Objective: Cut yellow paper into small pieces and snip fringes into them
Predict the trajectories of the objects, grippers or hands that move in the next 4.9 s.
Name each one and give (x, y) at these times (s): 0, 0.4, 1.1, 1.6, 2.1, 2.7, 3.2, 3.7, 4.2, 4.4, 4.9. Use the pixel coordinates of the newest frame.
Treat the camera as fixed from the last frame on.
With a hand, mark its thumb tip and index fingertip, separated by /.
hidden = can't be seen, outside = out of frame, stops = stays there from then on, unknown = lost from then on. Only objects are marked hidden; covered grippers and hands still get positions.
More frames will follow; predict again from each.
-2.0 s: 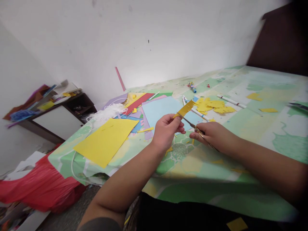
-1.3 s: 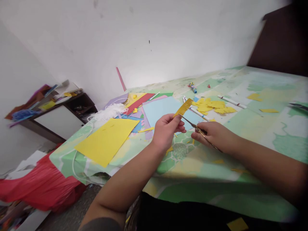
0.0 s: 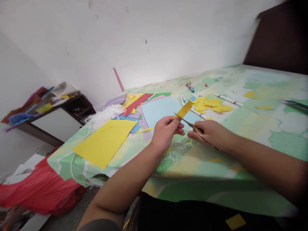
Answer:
fringed yellow paper strip: (185, 110) (184, 109) (186, 110) (185, 110) (185, 109) (180, 110) (186, 111) (186, 110) (179, 107) (181, 108) (183, 108)
left hand: (181, 117)/(181, 122) (182, 116)/(181, 122) (183, 117)/(182, 124) (182, 119)/(182, 125) (182, 119)/(182, 124) (179, 117)/(179, 124) (183, 119)/(183, 126) (184, 121)/(184, 128) (179, 118)/(181, 123) (181, 118)/(181, 124) (182, 119)/(182, 125)

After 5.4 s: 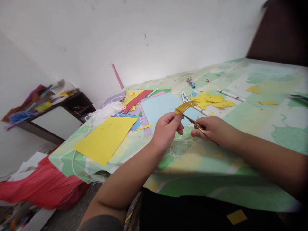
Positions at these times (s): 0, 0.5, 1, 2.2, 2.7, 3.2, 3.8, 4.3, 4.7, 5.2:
fringed yellow paper strip: (185, 107) (181, 102) (179, 110) (178, 110) (178, 105) (181, 116) (185, 109) (180, 113) (184, 106) (181, 109)
left hand: (182, 114)/(184, 120) (177, 113)/(179, 118) (180, 116)/(182, 122) (179, 115)/(178, 116) (180, 113)/(177, 115) (182, 117)/(179, 117) (184, 118)/(181, 120) stops

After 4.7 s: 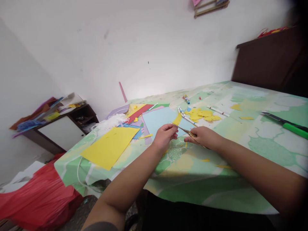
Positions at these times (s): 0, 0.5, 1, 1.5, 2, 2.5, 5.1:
gold-handled scissors: (188, 133) (189, 133) (188, 132) (189, 132) (188, 133) (216, 111) hidden
fringed yellow paper strip: (178, 119) (176, 121) (176, 120) (175, 123) (171, 126) (177, 128) hidden
left hand: (179, 128)/(177, 130) (179, 127)/(177, 129) (179, 127)/(177, 129) (179, 128)/(177, 129) (179, 129)/(177, 130) (177, 134)/(176, 134) (160, 152)/(155, 149)
right hand: (183, 140)/(196, 141) (183, 139)/(196, 141) (184, 139)/(197, 140) (184, 141)/(197, 140) (184, 141)/(197, 141) (209, 113)/(205, 123) unknown

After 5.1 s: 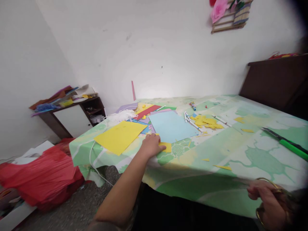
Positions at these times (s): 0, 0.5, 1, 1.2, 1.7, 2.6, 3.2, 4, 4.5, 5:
gold-handled scissors: hidden hidden (268, 166) (241, 146) (219, 154) (218, 172) (213, 179) (211, 178) (208, 182) (206, 183)
small yellow paper rectangle: (165, 147) (165, 135) (198, 135) (214, 127) (194, 128) (211, 140) (207, 148) (209, 148) (208, 152) (207, 153)
left hand: (165, 147)/(161, 144) (164, 132)/(163, 130) (198, 129)/(192, 128) (211, 126)/(204, 128) (191, 125)/(186, 128) (209, 139)/(199, 142) (207, 148)/(198, 150) (207, 147)/(200, 148) (205, 151)/(199, 152) (203, 152)/(198, 152)

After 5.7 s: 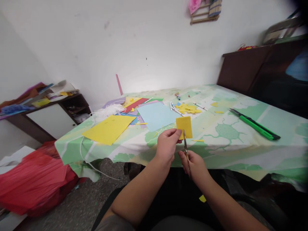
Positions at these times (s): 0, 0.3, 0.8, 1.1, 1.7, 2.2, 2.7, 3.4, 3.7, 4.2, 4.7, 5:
gold-handled scissors: (186, 151) (186, 149) (187, 151) (187, 152) (189, 145) (190, 138) (188, 136) (189, 126) (185, 124) (191, 111) (185, 106) (181, 111)
small yellow paper rectangle: (184, 128) (185, 127) (187, 131) (187, 135) (187, 130) (189, 124) (188, 123) (188, 115) (183, 113) (176, 114) (174, 116) (170, 114)
left hand: (183, 129)/(182, 131) (184, 128)/(183, 130) (184, 132)/(184, 135) (184, 137)/(183, 139) (185, 134)/(185, 137) (187, 126)/(186, 129) (187, 125)/(184, 129) (187, 120)/(185, 124) (183, 117)/(179, 121) (179, 118)/(176, 115) (179, 111)/(177, 115) (174, 109)/(173, 111)
right hand: (178, 152)/(183, 162) (178, 151)/(183, 162) (181, 152)/(183, 163) (180, 153)/(179, 161) (181, 146)/(181, 156) (183, 138)/(183, 148) (180, 139)/(183, 148) (182, 126)/(181, 137) (176, 123)/(181, 133) (183, 111)/(184, 120) (176, 112)/(180, 114) (177, 118)/(187, 117)

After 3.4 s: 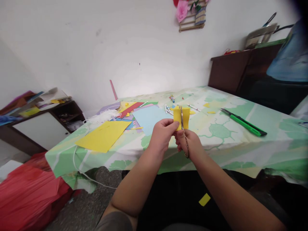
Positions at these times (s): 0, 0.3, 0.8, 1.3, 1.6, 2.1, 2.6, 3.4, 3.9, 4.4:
gold-handled scissors: (183, 128) (179, 126) (184, 113) (178, 108) (175, 114) (174, 117) stops
small yellow paper rectangle: (180, 117) (176, 115) (170, 117) (169, 119) (165, 117) (165, 119) (165, 122) (163, 124) (163, 123) (165, 115)
left hand: (180, 122)/(178, 127) (176, 119)/(173, 123) (173, 120)/(170, 118) (173, 114)/(171, 118) (168, 112)/(168, 114) (168, 113)/(169, 117) (168, 116)/(169, 118) (167, 118)/(168, 120) (168, 116)/(168, 120) (167, 115)/(167, 119)
right hand: (175, 129)/(176, 140) (171, 126)/(176, 135) (176, 114)/(178, 122) (171, 115)/(175, 116) (171, 120)/(181, 119) (170, 123)/(179, 123) (171, 125)/(179, 123) (171, 126)/(180, 124) (171, 125)/(181, 124) (170, 125)/(178, 126)

